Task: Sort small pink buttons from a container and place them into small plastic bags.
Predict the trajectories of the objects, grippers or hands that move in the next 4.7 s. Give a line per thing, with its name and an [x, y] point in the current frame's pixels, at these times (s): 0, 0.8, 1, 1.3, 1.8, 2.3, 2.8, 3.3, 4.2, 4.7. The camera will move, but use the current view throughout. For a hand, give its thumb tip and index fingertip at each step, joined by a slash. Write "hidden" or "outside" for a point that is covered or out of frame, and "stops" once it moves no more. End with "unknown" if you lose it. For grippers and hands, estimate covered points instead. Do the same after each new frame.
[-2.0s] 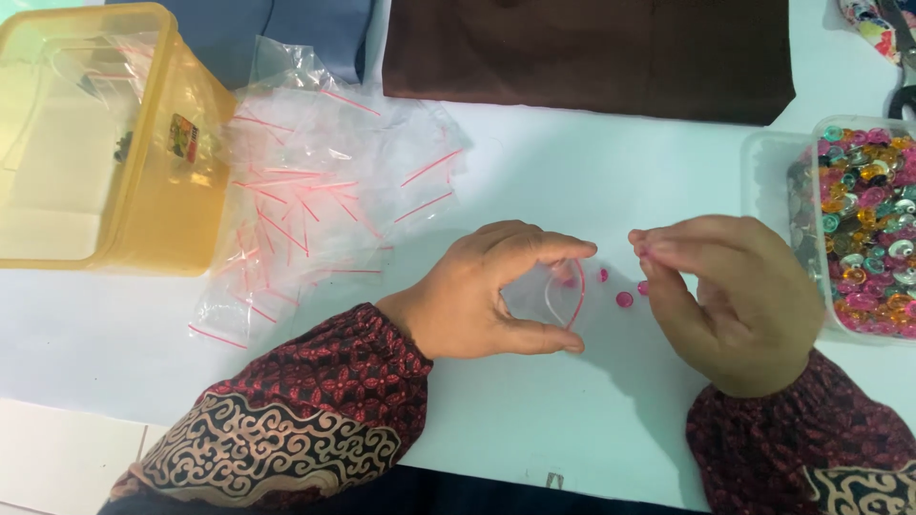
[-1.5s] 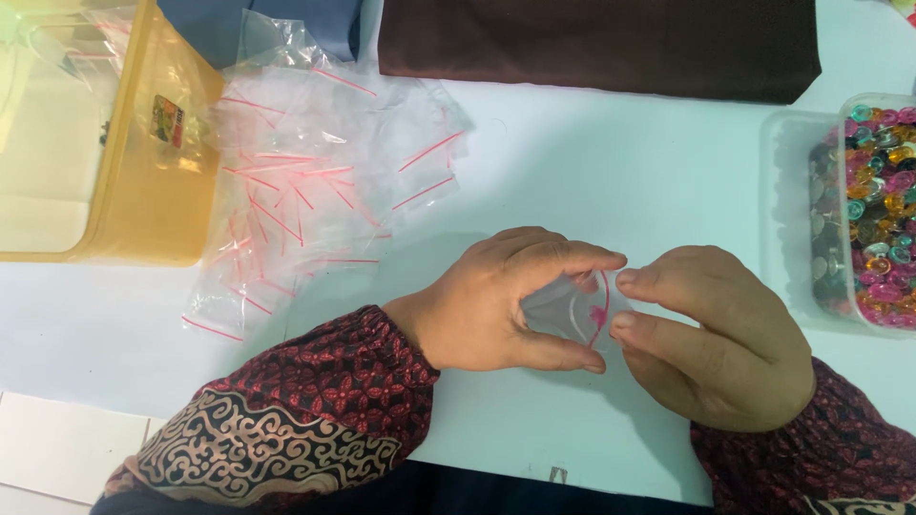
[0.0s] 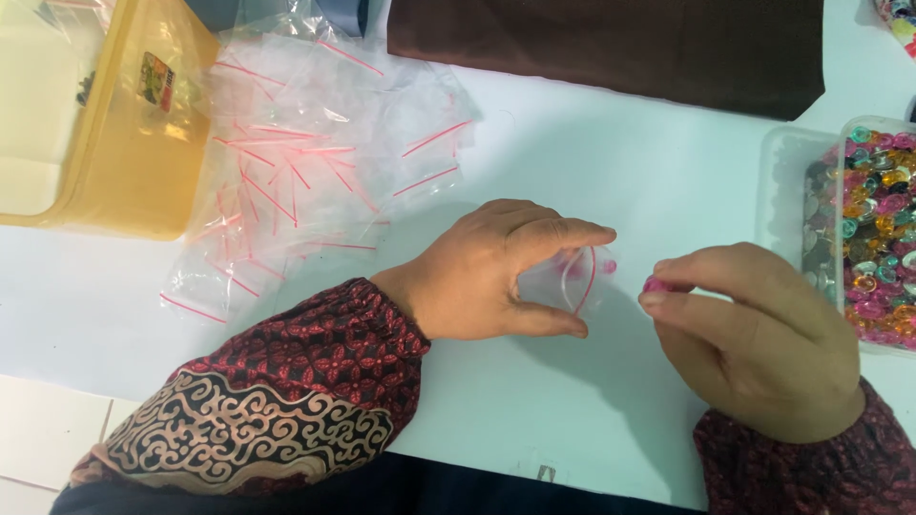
small clear zip bag with red seal: [561, 280] [547, 245] [540, 224] [549, 230] [571, 268] [586, 288] [524, 195] [535, 223] [525, 205] [511, 190]
left hand: [580, 333]/[607, 240] [583, 306]/[588, 191] [571, 278]/[570, 169] [574, 287]/[579, 177] [592, 328]/[612, 226] [606, 351]/[631, 243] [563, 247]/[550, 134] [562, 276]/[573, 177] [563, 259]/[551, 151] [548, 233]/[532, 135]
right hand: [655, 306]/[655, 303] [602, 281]/[613, 284] [600, 279]/[583, 276] [610, 285]/[591, 279] [651, 307]/[660, 302] [640, 299]/[652, 290] [599, 263]/[549, 249] [598, 261]/[586, 253] [656, 259]/[642, 265] [579, 282]/[541, 263]

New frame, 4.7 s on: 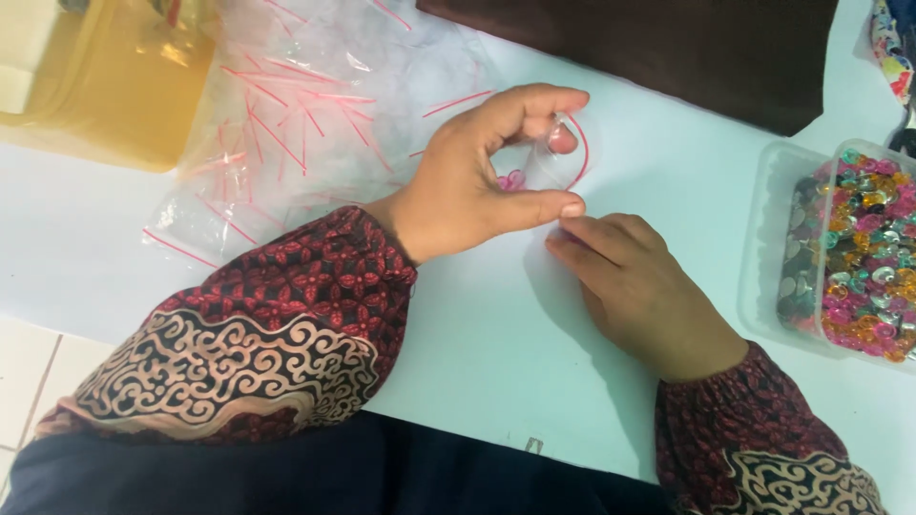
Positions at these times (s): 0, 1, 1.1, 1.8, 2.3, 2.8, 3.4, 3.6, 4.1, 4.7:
small clear zip bag with red seal: [544, 160] [596, 260] [581, 224] [606, 256] [653, 234] [650, 235] [652, 241] [645, 237] [642, 220] [631, 212]
left hand: [574, 208]/[575, 107] [606, 316]/[638, 215] [612, 278]/[619, 180] [629, 329]/[623, 186] [605, 245]/[598, 249] [613, 276]/[614, 251] [612, 254]/[608, 266] [603, 243]/[613, 250] [603, 237]/[606, 236] [595, 264]/[605, 224]
right hand: [585, 263]/[552, 241] [672, 286]/[670, 289] [633, 295]/[649, 281] [594, 271]/[602, 280] [623, 257]/[607, 248] [628, 257]/[612, 265] [629, 260]/[608, 246] [632, 256]/[623, 248] [634, 254]/[630, 262] [634, 249]/[638, 258]

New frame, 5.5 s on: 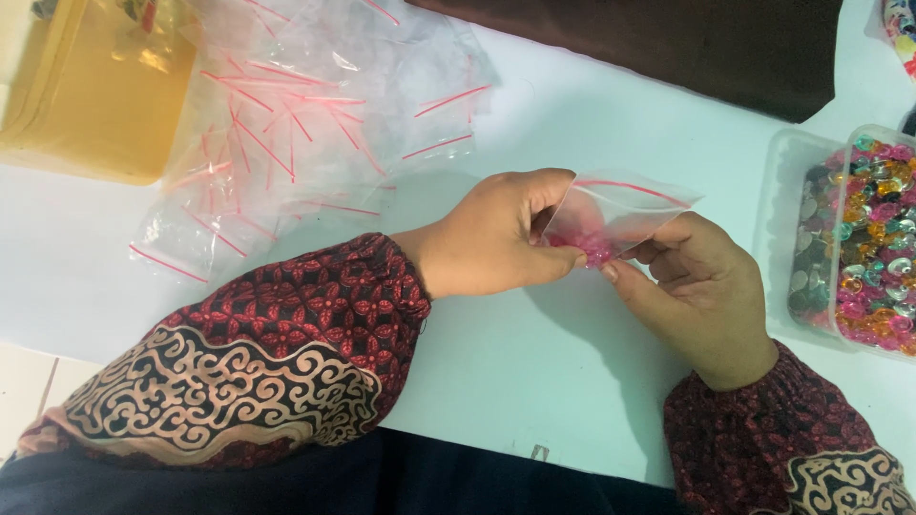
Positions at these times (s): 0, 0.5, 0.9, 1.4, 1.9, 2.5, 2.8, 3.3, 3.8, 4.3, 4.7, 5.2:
small clear zip bag with red seal: [610, 219] [603, 208] [602, 204] [613, 228] [663, 226] [664, 224] [671, 226] [649, 209] [647, 201] [638, 214] [620, 225] [618, 248]
left hand: [574, 259]/[590, 246] [591, 266]/[585, 245] [598, 272]/[594, 248] [584, 276]/[594, 260] [594, 284]/[596, 251] [594, 267]/[588, 257] [594, 269]/[595, 257] [596, 254]/[597, 238] [593, 238]/[603, 235] [595, 242]/[601, 236] [580, 237]/[593, 245] [589, 247]/[604, 252]
right hand: [609, 272]/[622, 236] [605, 275]/[626, 238] [604, 271]/[628, 228] [618, 269]/[638, 240] [630, 264]/[631, 235] [643, 257]/[642, 227] [641, 251]/[641, 245] [642, 254]/[635, 235] [625, 254]/[616, 242] [617, 253]/[613, 245] [620, 253]/[620, 245] [619, 261]/[612, 239]

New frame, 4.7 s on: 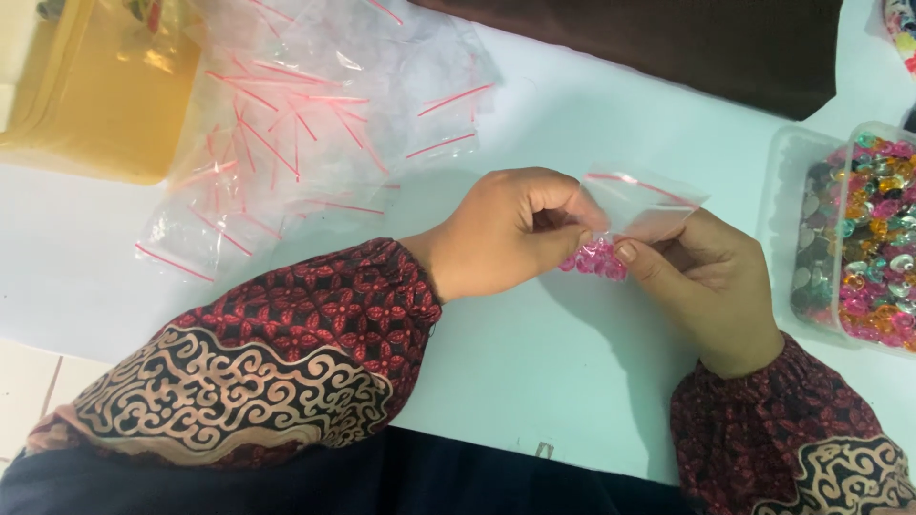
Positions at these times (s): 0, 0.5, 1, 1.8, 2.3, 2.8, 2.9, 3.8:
small clear zip bag with red seal: [624, 222] [622, 245] [614, 250] [604, 253] [579, 255] [588, 266] stops
left hand: [584, 234]/[597, 241] [593, 244]/[608, 249] [575, 236]/[599, 235] [573, 237]/[598, 240] [542, 259]/[527, 272] [546, 318]/[572, 272] [541, 332]/[565, 268] [552, 313]/[545, 294]
right hand: [624, 249]/[624, 242] [622, 257]/[615, 235] [623, 261]/[624, 245] [625, 257]/[625, 250] [636, 260]/[621, 257] [596, 285]/[591, 258] [594, 288]/[591, 260] [607, 300]/[606, 276]

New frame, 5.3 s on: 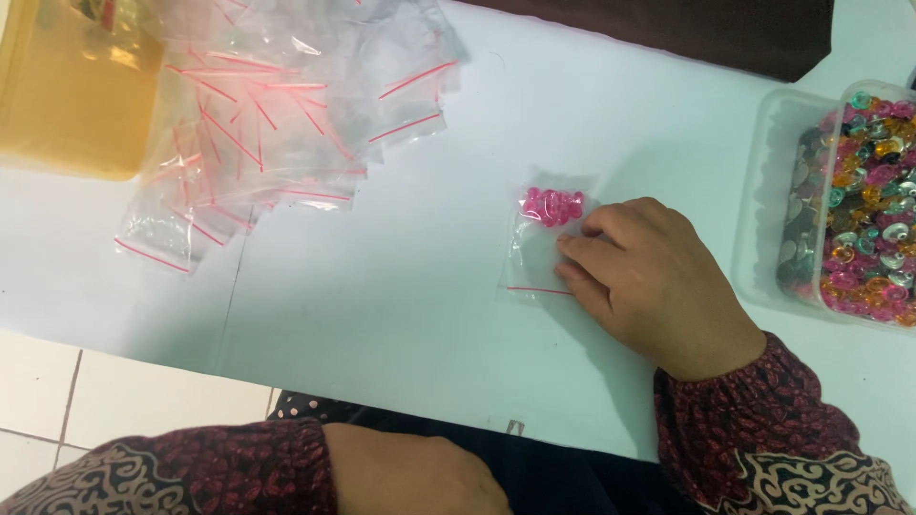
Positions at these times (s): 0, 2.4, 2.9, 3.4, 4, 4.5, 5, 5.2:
small clear zip bag with red seal: [547, 242] [547, 231] [576, 236] [551, 231] [563, 235] [559, 232] [557, 237] [554, 238]
right hand: [562, 264]/[563, 247] [559, 253]/[565, 231] [582, 243]/[586, 237] [566, 262]/[561, 234] [560, 288]/[583, 240] [581, 299]/[602, 282] [560, 278]/[566, 241] [568, 274]/[571, 239]

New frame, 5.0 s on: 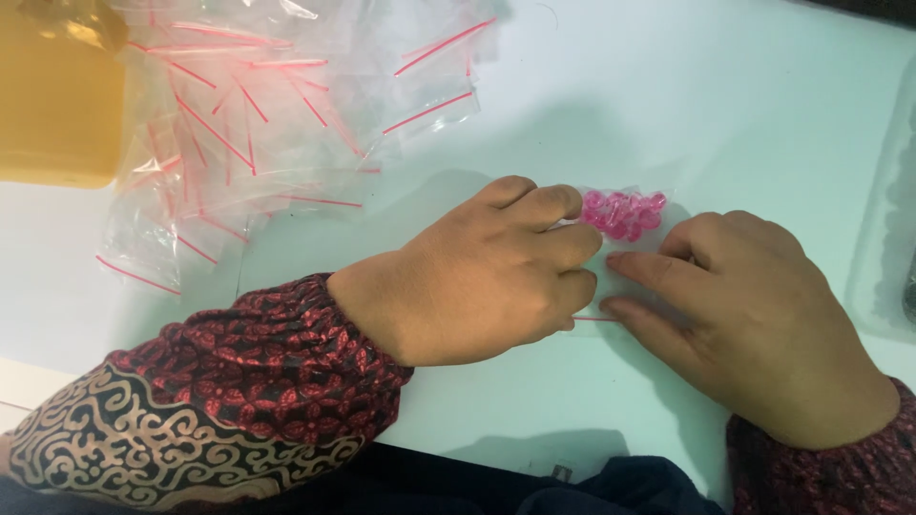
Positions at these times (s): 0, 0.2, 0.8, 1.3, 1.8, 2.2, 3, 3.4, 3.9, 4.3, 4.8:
small clear zip bag with red seal: [613, 257] [608, 258] [613, 250] [610, 249] [608, 248] [597, 246] [587, 253] [588, 266] [587, 283] stops
left hand: [575, 300]/[550, 293] [563, 285]/[537, 292] [537, 310]/[542, 296] [529, 322]/[545, 297] [530, 321]/[542, 295] [537, 288]/[550, 269] [539, 277]/[591, 205] [562, 255]/[589, 183] [567, 250]/[554, 267] [561, 290]/[544, 269] [551, 324]/[538, 276]
right hand: [613, 306]/[623, 262] [623, 301]/[629, 259] [632, 296]/[641, 247] [628, 302]/[643, 246] [629, 305]/[644, 246] [640, 289]/[654, 245] [634, 262]/[652, 194] [612, 264]/[631, 193] [618, 286]/[641, 208] [614, 294]/[639, 210] [616, 304]/[627, 234]

